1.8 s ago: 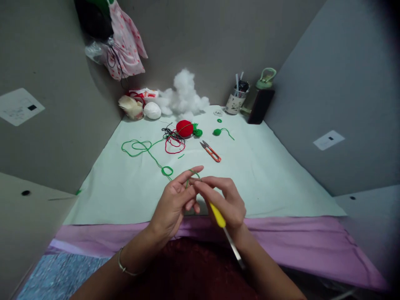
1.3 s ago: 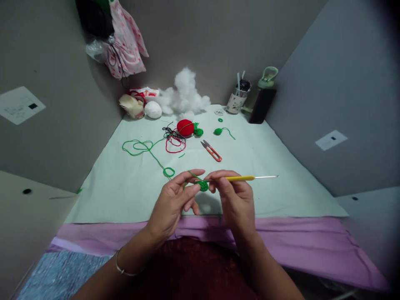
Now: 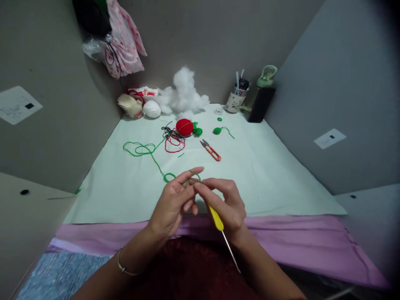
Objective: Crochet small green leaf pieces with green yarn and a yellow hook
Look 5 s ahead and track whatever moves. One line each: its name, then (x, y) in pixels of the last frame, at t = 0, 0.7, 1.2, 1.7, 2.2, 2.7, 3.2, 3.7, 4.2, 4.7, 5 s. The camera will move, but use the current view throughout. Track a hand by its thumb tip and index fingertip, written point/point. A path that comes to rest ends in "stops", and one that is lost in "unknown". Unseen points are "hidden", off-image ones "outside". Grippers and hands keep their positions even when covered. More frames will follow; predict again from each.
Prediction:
yellow crochet hook: (216, 218) (240, 175) (229, 211) (228, 209) (237, 181) (247, 182) (232, 212) (227, 210) (235, 179) (242, 193) (226, 216)
long green yarn strand: (148, 151) (149, 151) (149, 152) (149, 153) (150, 153) (150, 153) (153, 156) stops
right hand: (207, 192)/(198, 186) (225, 176)/(214, 179) (209, 191)/(201, 184) (208, 189)/(200, 184) (215, 178)/(209, 178) (224, 180)/(213, 181) (211, 192)/(202, 186) (207, 189)/(199, 184) (216, 177)/(209, 177) (217, 188)/(207, 185) (209, 191)/(200, 186)

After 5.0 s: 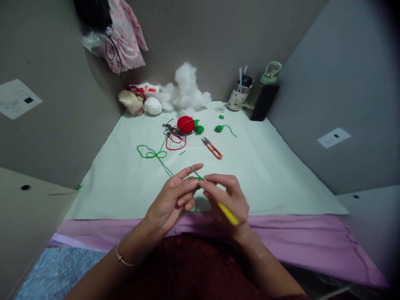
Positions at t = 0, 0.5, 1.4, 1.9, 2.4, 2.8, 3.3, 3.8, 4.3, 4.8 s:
yellow crochet hook: (227, 214) (244, 176) (237, 178) (243, 176) (239, 202) (249, 180) (233, 201) (238, 176) (240, 170) (216, 216)
right hand: (211, 188)/(201, 184) (225, 175)/(215, 176) (216, 175)/(209, 174) (225, 177)/(215, 178) (210, 191)/(201, 187) (224, 178)/(215, 177) (210, 185)/(204, 177) (217, 174)/(210, 173) (225, 171)/(215, 174) (205, 191)/(197, 184)

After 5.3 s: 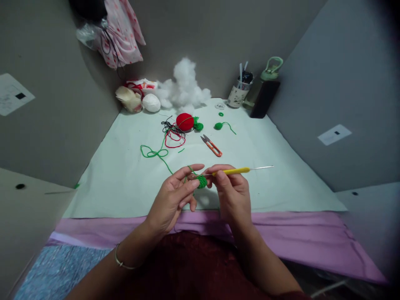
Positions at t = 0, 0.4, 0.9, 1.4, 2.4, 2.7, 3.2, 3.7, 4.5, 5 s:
yellow crochet hook: (234, 171) (235, 174) (243, 170) (227, 169) (227, 171) (227, 169) (232, 170) (237, 169) (246, 200) (238, 177)
left hand: (204, 180)/(204, 168) (203, 179)/(203, 167) (200, 177)/(202, 164) (204, 179)/(208, 170) (212, 190)/(204, 165) (215, 192)/(205, 166) (207, 184)/(204, 167) (204, 182)/(204, 167) (202, 182)/(199, 165) (202, 179)/(201, 161)
right hand: (216, 171)/(209, 172) (214, 173)/(207, 173) (221, 171)/(213, 171) (211, 169)/(204, 170) (213, 173)/(206, 176) (214, 172)/(207, 176) (219, 169)/(210, 172) (224, 168)/(215, 171) (214, 190)/(206, 183) (218, 174)/(210, 174)

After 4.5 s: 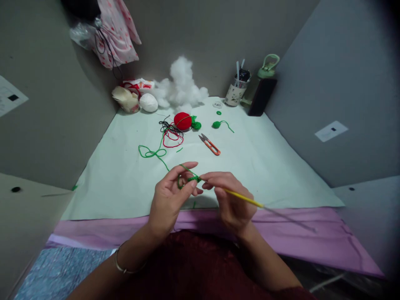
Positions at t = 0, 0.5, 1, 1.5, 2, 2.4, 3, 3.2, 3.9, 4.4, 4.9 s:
yellow crochet hook: (242, 197) (235, 175) (244, 177) (236, 169) (226, 212) (240, 174) (237, 172) (237, 172) (221, 214) (234, 180) (233, 173)
right hand: (212, 189)/(203, 182) (216, 172)/(207, 173) (217, 175)/(208, 173) (220, 170)/(210, 174) (202, 191)/(193, 184) (220, 174)/(209, 174) (217, 173)/(208, 172) (216, 170)/(208, 170) (201, 191)/(192, 185) (209, 178)/(202, 174) (217, 171)/(209, 172)

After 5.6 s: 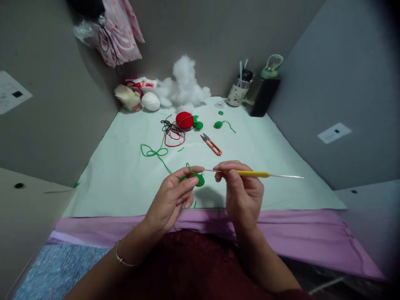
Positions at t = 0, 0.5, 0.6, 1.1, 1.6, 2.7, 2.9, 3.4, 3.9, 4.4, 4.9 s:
yellow crochet hook: (251, 173) (251, 175) (251, 174) (229, 182) (240, 168) (216, 184) (218, 178) (222, 178) (222, 178) (232, 165) (238, 184)
green crochet leaf piece: (199, 180) (199, 179) (199, 179) (198, 180) (225, 181) (183, 181) (188, 183) (195, 188) (194, 185) (189, 181) (184, 180)
long green yarn strand: (156, 152) (156, 153) (156, 153) (155, 152) (150, 150) (133, 153) (135, 154) (140, 154) stops
left hand: (203, 178)/(204, 170) (201, 176)/(202, 172) (201, 176)/(203, 173) (206, 180)/(202, 162) (133, 146)/(132, 142) (179, 172)/(184, 155) (186, 179)/(186, 157) (194, 183)/(184, 147) (195, 183)/(181, 146) (192, 179)/(183, 148) (189, 178)/(179, 148)
right hand: (229, 169)/(221, 169) (228, 171)/(219, 173) (227, 171)/(218, 172) (201, 177)/(202, 176) (229, 169)/(228, 172) (183, 175)/(186, 176) (187, 172)/(189, 174) (198, 176)/(191, 175) (197, 177)/(191, 175) (215, 166)/(205, 172) (211, 180)/(199, 178)

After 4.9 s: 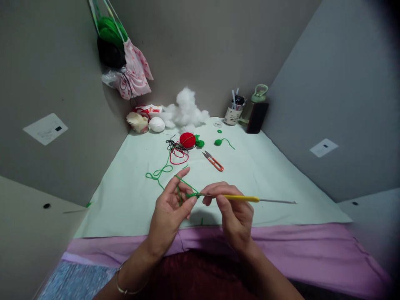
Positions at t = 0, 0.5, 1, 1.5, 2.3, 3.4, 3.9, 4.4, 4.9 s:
yellow crochet hook: (241, 198) (241, 192) (238, 202) (232, 182) (240, 195) (238, 187) (234, 182) (219, 228) (235, 187)
long green yarn strand: (158, 174) (160, 176) (161, 176) (159, 176) (163, 176) (163, 176) (163, 177) (164, 177) (167, 174)
left hand: (198, 194)/(187, 167) (196, 192)/(193, 172) (196, 191)/(197, 177) (199, 195)/(196, 177) (197, 192)/(197, 174) (197, 190)/(196, 176) (198, 193)/(197, 177) (198, 192)/(194, 174) (194, 191)/(191, 174)
right hand: (217, 195)/(208, 194) (216, 191)/(207, 190) (211, 196)/(205, 191) (217, 183)/(209, 187) (215, 192)/(207, 192) (216, 187)/(209, 187) (218, 184)/(210, 188) (203, 203)/(194, 197) (217, 186)/(211, 189)

